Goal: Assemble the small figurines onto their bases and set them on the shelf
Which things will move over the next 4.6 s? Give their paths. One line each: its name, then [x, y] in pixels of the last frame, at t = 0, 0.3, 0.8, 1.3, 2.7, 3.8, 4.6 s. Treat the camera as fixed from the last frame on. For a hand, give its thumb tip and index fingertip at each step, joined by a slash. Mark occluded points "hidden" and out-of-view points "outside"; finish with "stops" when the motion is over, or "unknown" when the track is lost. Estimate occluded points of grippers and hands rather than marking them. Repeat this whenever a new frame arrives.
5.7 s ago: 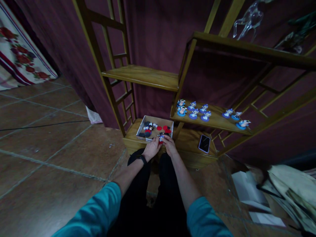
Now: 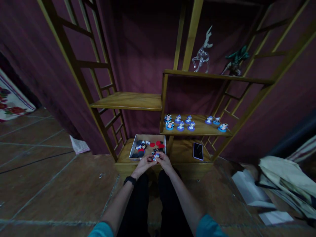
white and purple figurine with red base: [156, 157] [172, 156] [208, 120] [198, 119] stops
left hand: [157, 162]/[155, 158] [155, 157]/[155, 155] [157, 159]/[157, 158] [159, 159]/[157, 158] [159, 160]/[158, 159] [156, 160]/[156, 159] [143, 150]/[143, 150]
right hand: [156, 158]/[156, 154] [174, 156]/[173, 151] [208, 120]/[209, 115] [199, 119]/[198, 115] [206, 119]/[205, 116] [208, 118]/[206, 115] [190, 140]/[187, 137]

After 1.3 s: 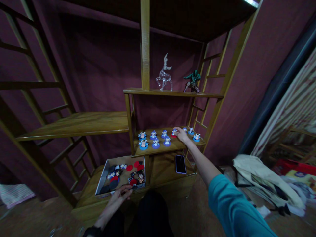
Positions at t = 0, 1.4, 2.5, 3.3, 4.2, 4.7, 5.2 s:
small white and purple figurine: [123, 167] [123, 167] [123, 167] [123, 167] [123, 167] [125, 164] [117, 170]
left hand: [133, 190]/[133, 188] [134, 191]/[134, 189] [130, 192]/[131, 190] [113, 183]/[113, 183] [99, 169]/[99, 166] [106, 168]/[107, 165] [116, 169]/[115, 168]
right hand: [175, 133]/[173, 129] [180, 133]/[179, 129] [183, 131]/[180, 128] [164, 160]/[162, 157] [127, 167]/[127, 166] [124, 166]/[126, 165] [125, 169]/[125, 168]

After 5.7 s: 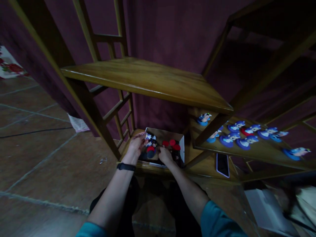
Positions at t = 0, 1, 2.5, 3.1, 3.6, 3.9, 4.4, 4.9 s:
small white and purple figurine: [146, 140] [147, 140] [155, 139] [154, 139] [154, 139] [155, 139] [156, 140] [159, 139]
round purple base: hidden [156, 153] [162, 146] [160, 143] [160, 143] [160, 143] stops
left hand: [147, 136]/[146, 133] [148, 137]/[147, 135] [159, 140]/[157, 138] [159, 139]/[157, 137] [157, 139]/[156, 137] [158, 139]/[157, 137] [161, 143]/[159, 138] [162, 142]/[161, 139]
right hand: [158, 153]/[155, 150] [154, 159]/[153, 154] [165, 143]/[163, 142] [164, 141]/[163, 140] [163, 142]/[162, 140] [163, 142]/[163, 140] [164, 143]/[164, 141] [166, 142]/[166, 140]

